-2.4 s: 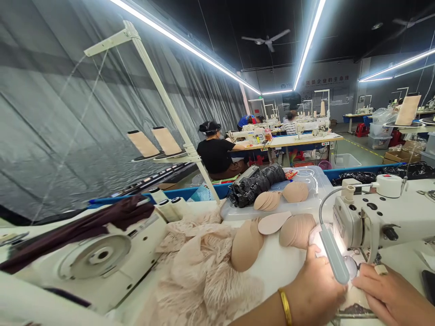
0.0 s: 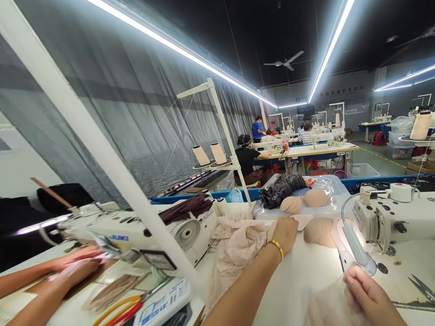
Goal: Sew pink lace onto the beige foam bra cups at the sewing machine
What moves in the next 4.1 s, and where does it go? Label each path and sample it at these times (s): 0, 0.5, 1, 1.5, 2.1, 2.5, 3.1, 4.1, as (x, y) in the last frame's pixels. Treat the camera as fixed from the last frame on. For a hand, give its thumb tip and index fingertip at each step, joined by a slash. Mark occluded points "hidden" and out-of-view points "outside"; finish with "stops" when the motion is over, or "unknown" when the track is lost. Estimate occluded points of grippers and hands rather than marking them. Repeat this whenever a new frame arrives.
sheer pink lace piece: (328, 303) (330, 320) outside (342, 284) (334, 266) (333, 265) (334, 267) (360, 283)
beige foam bra cup: (279, 232) (300, 221) (332, 321) (339, 273) (349, 273) (353, 271) (353, 272) (358, 267)
left hand: (303, 230)/(300, 222) (293, 224)/(294, 231) outside (316, 277)/(319, 278) (353, 291)/(347, 293) (356, 280)/(350, 287) (363, 287)/(354, 285) (358, 274)/(352, 270)
right hand: (346, 273)/(350, 295) (358, 272)/(349, 283) (354, 315)/(353, 290) (366, 296)/(353, 277) (370, 284)/(367, 295) (379, 287)/(365, 290) (382, 287)/(368, 291) (384, 283)/(367, 281)

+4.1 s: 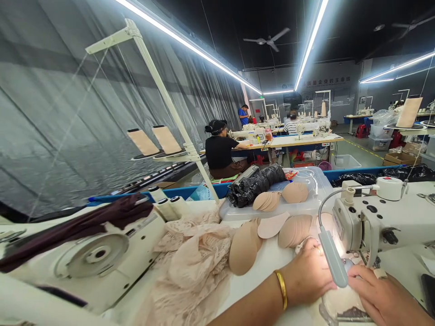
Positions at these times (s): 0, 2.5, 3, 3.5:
sheer pink lace piece: (340, 294) outside outside outside
beige foam bra cup: (338, 276) outside outside hidden
left hand: (338, 284)/(331, 280) (295, 316)/(303, 305) (311, 301)/(316, 293) outside

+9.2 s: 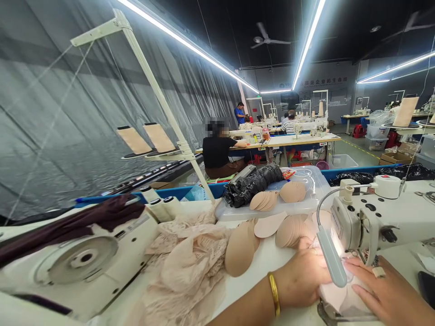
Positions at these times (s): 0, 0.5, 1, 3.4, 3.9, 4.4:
sheer pink lace piece: (340, 292) (342, 292) (345, 294) hidden (341, 290) (317, 234)
beige foam bra cup: (338, 283) (340, 283) (342, 285) hidden (329, 262) (318, 228)
right hand: (358, 284)/(343, 264) (357, 289)/(346, 265) (361, 281)/(354, 272) unknown

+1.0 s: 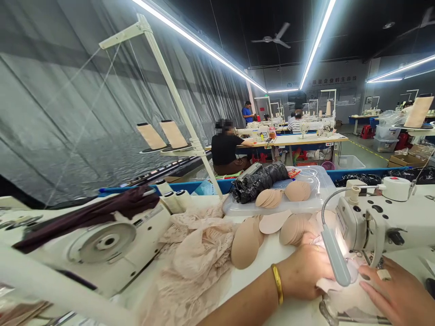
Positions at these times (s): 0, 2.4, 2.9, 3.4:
sheer pink lace piece: (347, 294) hidden (343, 290) (320, 234)
beige foam bra cup: (344, 285) hidden (331, 262) (321, 227)

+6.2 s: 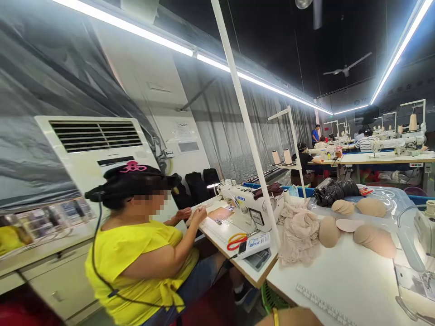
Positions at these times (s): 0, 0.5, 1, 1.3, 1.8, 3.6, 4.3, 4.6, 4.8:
sheer pink lace piece: (302, 225) (300, 218) (328, 239) (360, 282) (370, 284) (382, 300) (372, 300) (378, 277) (365, 256)
beige foam bra cup: (328, 232) (328, 232) (328, 232) (328, 232) (328, 232) (329, 228) (376, 286) (375, 261) (371, 260)
dark metal scissors: hidden hidden hidden outside (434, 318) outside stops

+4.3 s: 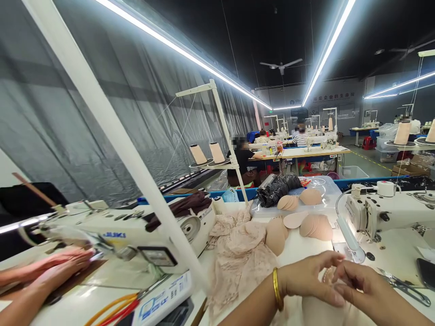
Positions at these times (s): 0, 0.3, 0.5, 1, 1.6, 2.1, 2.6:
sheer pink lace piece: (326, 303) (328, 273) (314, 253) (313, 265) (319, 265) (324, 261) (346, 269)
beige foam bra cup: (330, 288) (325, 260) (320, 257) (336, 265) (339, 266) (340, 260) (343, 257)
left hand: (341, 309)/(341, 268) (320, 264)/(311, 258) (312, 272)/(310, 276) (345, 282)/(338, 283) (344, 279)/(342, 281) (350, 275)/(344, 276) (351, 264)/(346, 265)
right hand: (332, 284)/(340, 294) (347, 263)/(340, 263) (346, 272)/(334, 273) (363, 274)/(352, 282) (364, 278)/(357, 286) (367, 272)/(354, 275) (367, 265)/(357, 267)

